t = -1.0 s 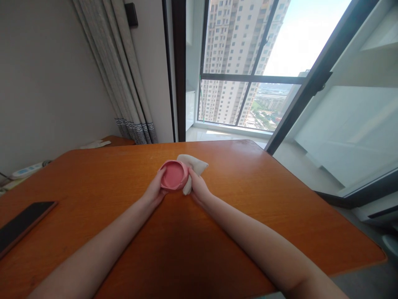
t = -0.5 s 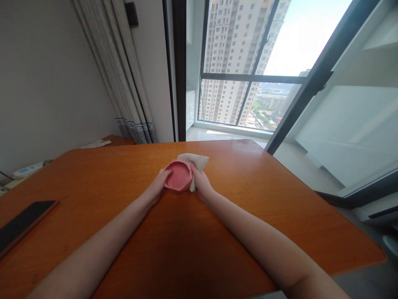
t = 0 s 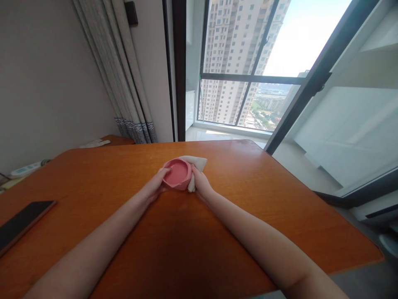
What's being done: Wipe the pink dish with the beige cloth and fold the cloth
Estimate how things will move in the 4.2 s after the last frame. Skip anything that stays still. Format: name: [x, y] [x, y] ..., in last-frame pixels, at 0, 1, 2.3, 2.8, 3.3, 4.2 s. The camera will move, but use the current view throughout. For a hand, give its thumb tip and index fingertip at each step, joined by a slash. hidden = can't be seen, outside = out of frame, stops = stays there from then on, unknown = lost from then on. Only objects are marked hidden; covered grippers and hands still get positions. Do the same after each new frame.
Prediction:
pink faceted dish: [177, 174] [193, 170] [234, 163] stops
beige cloth: [195, 166] [181, 197] [181, 188] [165, 179] [171, 178] [168, 179]
left hand: [172, 169]/[175, 168] [180, 174]/[182, 170] [174, 174]/[177, 173] [146, 167]/[145, 167] [151, 176]/[146, 166] [142, 178]/[139, 169]
right hand: [192, 164]/[186, 165] [201, 160]/[196, 157] [242, 151]/[248, 146] [168, 198]/[174, 202] [184, 185]/[186, 176] [188, 177]/[189, 171]

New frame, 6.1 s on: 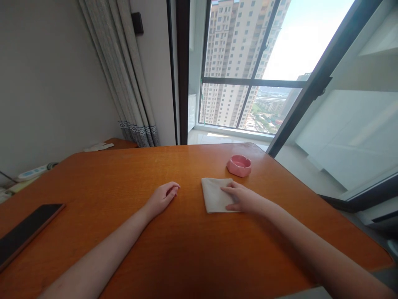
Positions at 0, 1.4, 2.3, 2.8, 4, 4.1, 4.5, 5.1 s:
pink faceted dish: [239, 165] [239, 165] [239, 165] [235, 166] [119, 178] [120, 178] [127, 177] [122, 179]
beige cloth: [219, 195] [266, 201] [266, 201] [266, 201] [257, 203] [254, 204] [206, 210] [177, 214]
left hand: [177, 188]/[181, 190] [187, 193]/[191, 191] [189, 186]/[190, 176] [189, 189]/[193, 185] [129, 186]/[124, 184] [129, 187]/[125, 184] [135, 181]/[133, 171] [168, 236]/[178, 216]
right hand: [228, 209]/[220, 188] [182, 202]/[183, 198] [216, 173]/[217, 162] [232, 173]/[235, 172] [250, 190]/[251, 195] [244, 191]/[247, 197] [192, 198]/[200, 199] [213, 176]/[214, 180]

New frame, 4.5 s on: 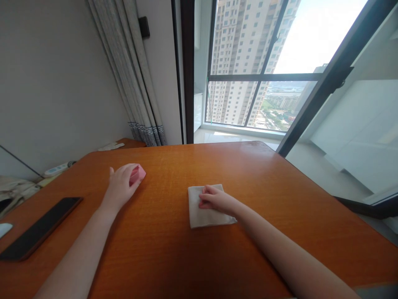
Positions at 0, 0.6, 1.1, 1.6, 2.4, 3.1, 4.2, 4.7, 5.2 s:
pink faceted dish: [135, 174] [131, 176] [131, 176] [131, 176] [131, 176] [131, 173] [197, 173] [196, 177] [197, 178]
beige cloth: [208, 207] [181, 210] [110, 222] [103, 223] [103, 223] [103, 223] [103, 223] [114, 222] [144, 205]
left hand: [143, 177]/[141, 168] [173, 231]/[182, 212] [113, 220]/[112, 217] [200, 183]/[202, 180] [199, 185]/[200, 187] [144, 179]/[138, 174] [207, 184]/[206, 184] [114, 206]/[120, 198] unknown
right hand: [197, 195]/[204, 196] [218, 174]/[219, 179] [206, 173]/[206, 177] [201, 177]/[200, 172] [200, 184]/[195, 177] [202, 182]/[197, 176] [204, 173]/[202, 165] [205, 171]/[202, 166] [208, 170]/[203, 162]

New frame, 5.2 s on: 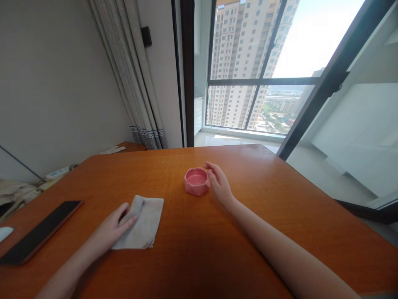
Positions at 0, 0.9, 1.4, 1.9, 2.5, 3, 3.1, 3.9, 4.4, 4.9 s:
pink faceted dish: [197, 181] [194, 175] [192, 172] [190, 175] [188, 178] [187, 175] [188, 175] [187, 176] [188, 174] [193, 174]
beige cloth: [144, 209] [193, 182] [192, 185] [191, 188] [188, 193] [187, 191] [188, 192] [186, 195] [186, 195] [192, 189]
right hand: [208, 173]/[203, 165] [196, 193]/[194, 189] [194, 191]/[194, 194] [193, 195]/[194, 198] [191, 197]/[192, 200] [190, 199]/[190, 199] [191, 197]/[191, 197] [189, 197]/[188, 198] [190, 197]/[189, 199] [192, 193]/[190, 194]

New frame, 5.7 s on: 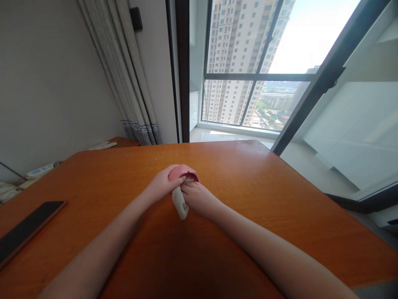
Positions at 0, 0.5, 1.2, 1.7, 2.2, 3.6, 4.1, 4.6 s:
beige cloth: [181, 200] [184, 195] [188, 175] [190, 180] [189, 183] [187, 183] [183, 185] [187, 185]
left hand: [186, 177]/[185, 169] [184, 174]/[182, 165] [172, 167]/[177, 165] [178, 172]/[182, 169] [176, 172]/[181, 170] unknown
right hand: [181, 197]/[179, 195] [184, 194]/[182, 194] [197, 184]/[187, 169] [189, 188]/[184, 174] [184, 192]/[183, 179] [188, 186]/[184, 181] [185, 189]/[179, 179] [187, 188]/[180, 183]

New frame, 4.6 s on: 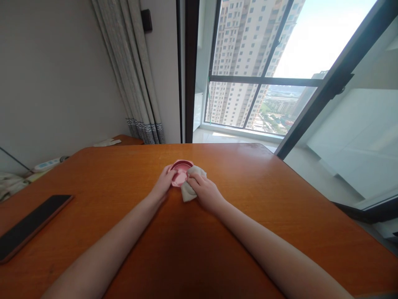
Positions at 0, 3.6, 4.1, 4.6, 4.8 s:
beige cloth: [192, 184] hidden hidden [207, 174] [197, 187]

